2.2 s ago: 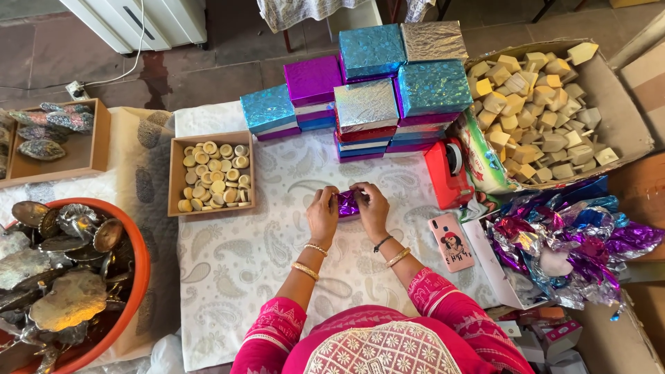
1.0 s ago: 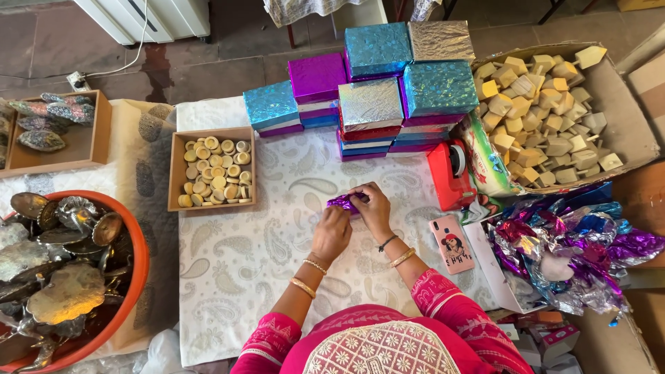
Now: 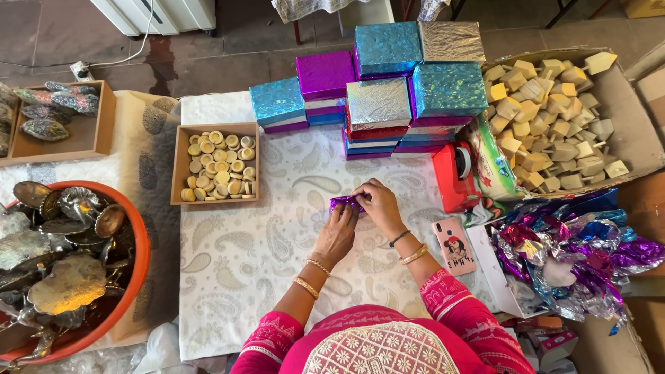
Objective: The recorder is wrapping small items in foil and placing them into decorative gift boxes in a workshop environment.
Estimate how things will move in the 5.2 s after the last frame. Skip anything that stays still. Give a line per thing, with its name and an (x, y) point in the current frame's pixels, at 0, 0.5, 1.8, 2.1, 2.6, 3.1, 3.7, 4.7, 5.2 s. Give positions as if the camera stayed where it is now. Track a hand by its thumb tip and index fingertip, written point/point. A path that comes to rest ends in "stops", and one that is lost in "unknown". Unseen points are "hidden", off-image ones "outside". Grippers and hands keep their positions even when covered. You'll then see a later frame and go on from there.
left hand: (349, 230)/(355, 205) (350, 231)/(355, 209) (337, 222)/(346, 206) (335, 223)/(349, 205) stops
right hand: (356, 196)/(355, 194) (359, 203)/(357, 200) (371, 220)/(357, 204) (369, 219)/(360, 208) (374, 225)/(374, 214) (482, 198)/(483, 189) (475, 184)/(477, 184) (455, 204)/(456, 202) (352, 206)/(355, 205)

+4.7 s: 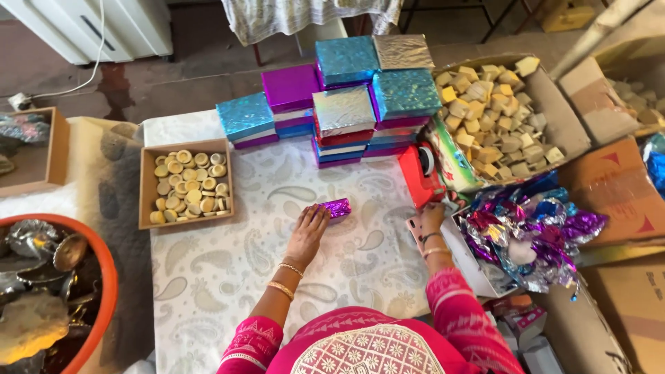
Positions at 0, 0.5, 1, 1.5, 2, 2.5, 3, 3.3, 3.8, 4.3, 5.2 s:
purple foil-wrapped box: (334, 209) (326, 207) (323, 206) (330, 209) (330, 209) (332, 210) (341, 218) (351, 222) (348, 186) (347, 98) (356, 104)
left hand: (316, 226)/(326, 207) (313, 228)/(323, 210) (313, 228)/(322, 212) (313, 227)/(322, 211) (314, 224)/(323, 210) (320, 222)/(317, 199) (353, 258)/(360, 239) (328, 233)/(318, 218) (322, 206)/(318, 193) (324, 115)/(315, 109) (334, 209)/(326, 198)
right hand: (426, 200)/(427, 199) (332, 208)/(335, 207) (329, 207)/(335, 203) (336, 211)/(339, 204) (341, 214)/(343, 202) (359, 209)/(356, 207) (364, 221)/(361, 217) (373, 223)/(372, 214) (392, 242)/(392, 229) (387, 252)/(389, 234) (389, 252)/(390, 235)

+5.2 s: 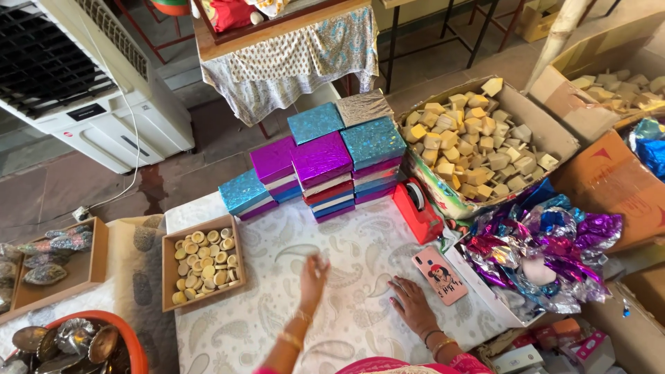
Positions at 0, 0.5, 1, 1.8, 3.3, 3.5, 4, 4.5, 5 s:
shallow tan box half: hidden hidden outside outside (549, 354) (516, 335) (353, 323) (323, 319) (323, 319)
left hand: (329, 264)/(320, 253) (354, 363)/(349, 336) (345, 361)/(344, 338) (359, 355)/(352, 336) (484, 349)/(491, 343) (444, 347)/(448, 339) (331, 359)/(330, 357) outside/(304, 372) (302, 371)/(301, 368)
right hand: (391, 299)/(389, 281) (398, 316)/(396, 296) (430, 364)/(427, 343) outside (547, 357)/(539, 347) outside outside unknown

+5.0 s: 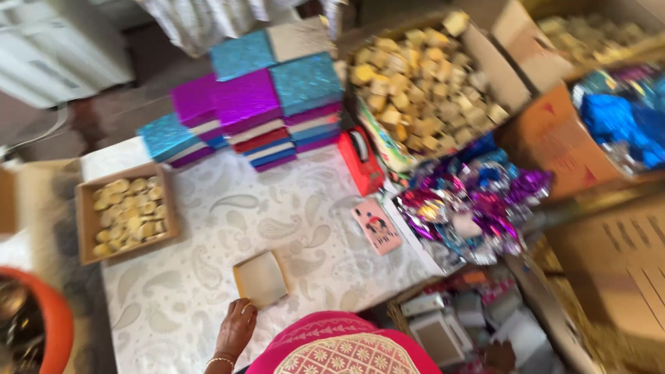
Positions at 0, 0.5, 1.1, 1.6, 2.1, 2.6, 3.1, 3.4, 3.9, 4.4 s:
shallow white box half: (519, 338) (562, 366) (336, 255) stops
cardboard carton of small empty boxes: (483, 324) (483, 324) (483, 324) (525, 364) (543, 348) (535, 359) (547, 349) (539, 361) (540, 362) (546, 361)
left hand: (256, 315)/(255, 311) (271, 298)/(270, 291) stops
right hand: (491, 341)/(496, 341) (543, 372)/(540, 373) (343, 287)/(345, 280) (415, 347)/(426, 322) (468, 350)/(475, 345) (448, 355)/(460, 343) (473, 345)/(481, 339) (450, 359)/(468, 340) (467, 366)/(470, 353) outside/(492, 362)

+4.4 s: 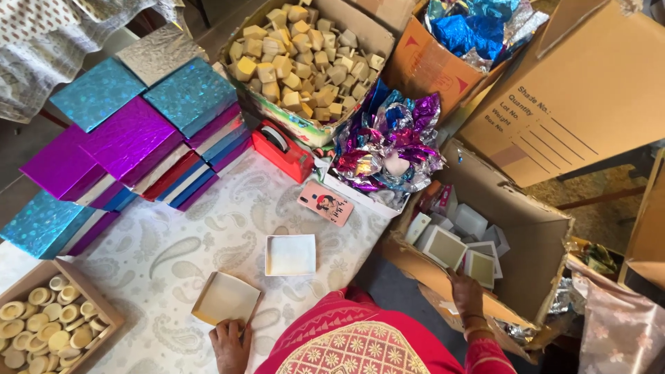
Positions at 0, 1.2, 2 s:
cardboard carton of small empty boxes: (478, 244) (468, 246) (464, 213)
left hand: (249, 326)/(242, 322) (248, 325)/(241, 322) (251, 322)/(232, 304)
right hand: (451, 278)/(447, 268) (397, 263)/(406, 243) (350, 124)/(353, 120)

